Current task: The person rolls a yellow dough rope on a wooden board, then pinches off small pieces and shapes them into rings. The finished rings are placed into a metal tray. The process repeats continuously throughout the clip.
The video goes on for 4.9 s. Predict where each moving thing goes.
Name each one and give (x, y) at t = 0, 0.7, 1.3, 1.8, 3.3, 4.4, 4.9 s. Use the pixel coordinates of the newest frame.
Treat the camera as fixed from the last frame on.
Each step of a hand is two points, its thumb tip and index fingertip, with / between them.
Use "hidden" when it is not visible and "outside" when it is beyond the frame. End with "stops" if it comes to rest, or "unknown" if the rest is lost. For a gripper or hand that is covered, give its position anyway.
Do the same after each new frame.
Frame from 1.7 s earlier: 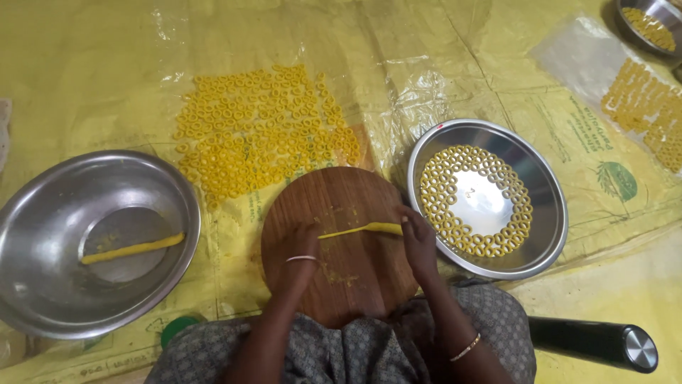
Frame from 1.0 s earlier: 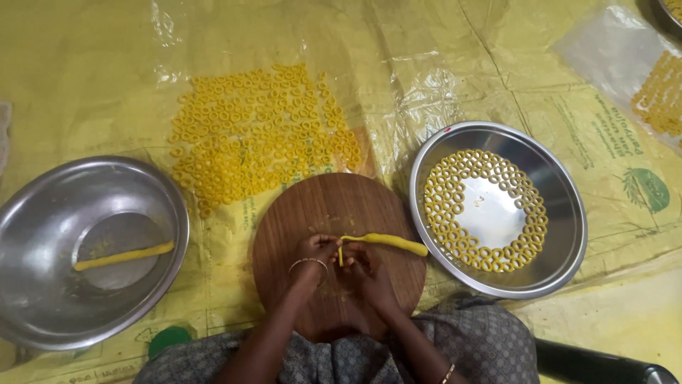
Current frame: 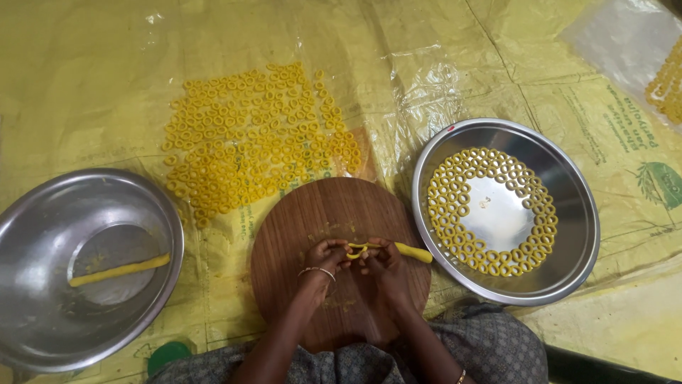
right hand: (366, 256)/(367, 243) (364, 255)/(357, 245) (364, 260)/(357, 243) (359, 266)/(353, 252) (358, 252)/(355, 247) (362, 248)/(358, 243) (365, 246)/(360, 241)

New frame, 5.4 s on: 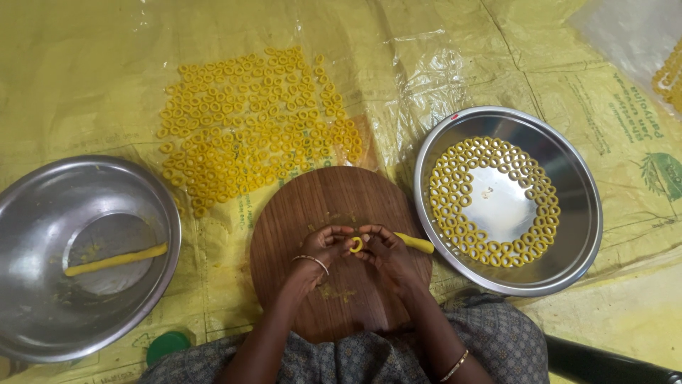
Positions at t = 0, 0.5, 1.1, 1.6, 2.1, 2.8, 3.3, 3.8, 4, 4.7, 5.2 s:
small yellow dough ring piece: (355, 244) (355, 245) (356, 245) (355, 244) (357, 243) (357, 242) (350, 240) (352, 239) (353, 239) (410, 204) (481, 207)
left hand: (353, 241)/(351, 232) (350, 237)/(351, 235) (352, 242)/(350, 233) (349, 239)/(349, 231) (353, 242)/(352, 234) (352, 239)/(353, 235) (349, 237)/(345, 230) (350, 237)/(348, 234) (349, 236)/(348, 233) (354, 236)/(344, 217) (351, 237)/(348, 225)
right hand: (366, 236)/(362, 231) (366, 237)/(362, 231) (366, 236)/(362, 230) (367, 237)/(362, 231) (366, 236)/(363, 230) (367, 236)/(364, 230) (368, 235)/(360, 230) (363, 241)/(359, 237) (367, 237)/(361, 234) (421, 215)/(423, 208) (487, 206)/(486, 206)

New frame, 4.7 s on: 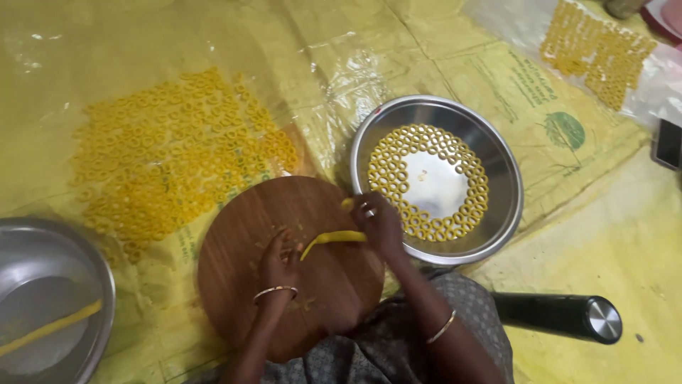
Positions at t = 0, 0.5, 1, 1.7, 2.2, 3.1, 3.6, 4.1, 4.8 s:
yellow dough rope: (335, 236) (335, 236) (335, 236) (332, 233) (319, 248) (296, 262) (296, 244) (298, 242) (301, 247)
small yellow dough ring piece: (347, 204) (416, 191) (413, 195) hidden hidden hidden hidden hidden hidden
left hand: (300, 247)/(287, 229) (297, 248)/(292, 236) (298, 247)/(294, 235) (302, 257)/(295, 249) (282, 254)/(281, 248) (253, 286)/(258, 261) (235, 281)/(238, 269) (244, 272)/(245, 259) (242, 278)/(245, 261)
right hand: (359, 212)/(360, 205) (420, 190)/(420, 189) (420, 191)/(418, 190) (368, 229)/(364, 215) (355, 247)/(344, 234) (323, 265)/(313, 238) (273, 272)/(263, 243) (273, 272)/(267, 242) (279, 274)/(275, 242)

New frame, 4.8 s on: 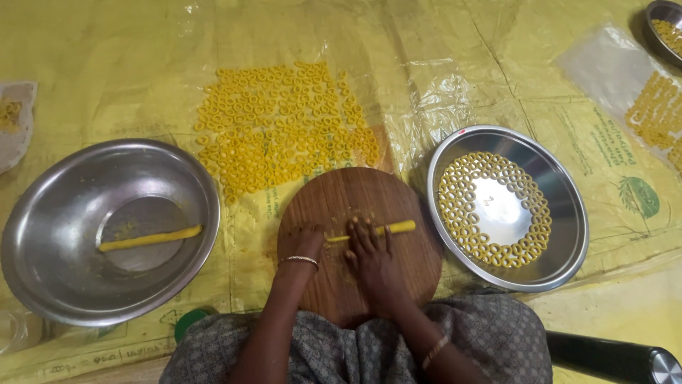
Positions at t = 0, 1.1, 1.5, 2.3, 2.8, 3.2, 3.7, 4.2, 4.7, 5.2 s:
yellow dough rope: (379, 230) (386, 233) (388, 223) (389, 235) stops
left hand: (312, 248)/(318, 234) (310, 253)/(318, 234) (311, 250)/(318, 236) (313, 253)/(318, 238) stops
right hand: (347, 252)/(351, 224) (356, 256)/(361, 227) (353, 241)/(360, 213) (366, 262)/(372, 233) (371, 261)/(377, 234) (371, 257)/(377, 228) (372, 252)/(378, 223) (373, 251)/(381, 224) (364, 259)/(367, 230) (356, 261)/(363, 235)

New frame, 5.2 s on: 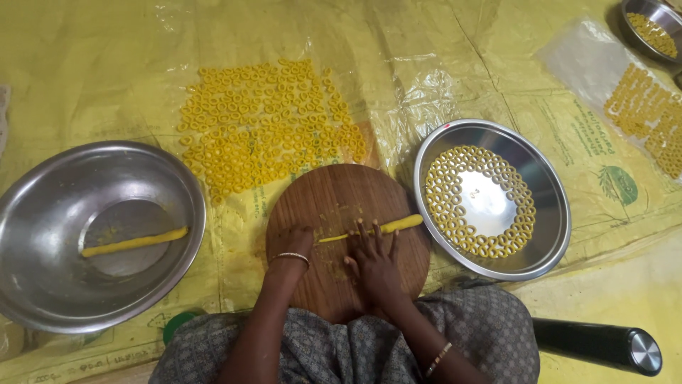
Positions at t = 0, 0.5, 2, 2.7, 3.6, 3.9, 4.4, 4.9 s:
left hand: (301, 255)/(307, 237) (304, 251)/(308, 236) (310, 252)/(316, 234) (347, 239)/(342, 242) (346, 237)/(345, 237) (348, 238)/(346, 238) (352, 239)/(350, 241) (346, 244)/(344, 240)
right hand: (346, 257)/(353, 230) (340, 260)/(346, 230) (351, 253)/(353, 226) (351, 254)/(351, 252) (364, 242)/(358, 238) (360, 242)/(357, 237) (360, 242)/(358, 239) (359, 245)/(358, 229)

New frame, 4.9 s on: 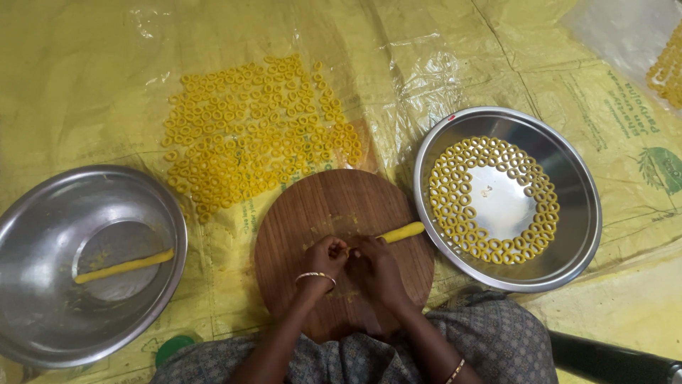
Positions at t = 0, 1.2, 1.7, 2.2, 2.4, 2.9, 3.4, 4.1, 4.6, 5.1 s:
right hand: (355, 257)/(353, 240) (346, 253)/(346, 245) (351, 249)/(348, 243) (353, 249)/(350, 241) (353, 251)/(350, 242) (354, 250)/(351, 242) (354, 250)/(350, 242) (353, 250)/(350, 241) (353, 250)/(351, 240) (360, 243)/(349, 240)

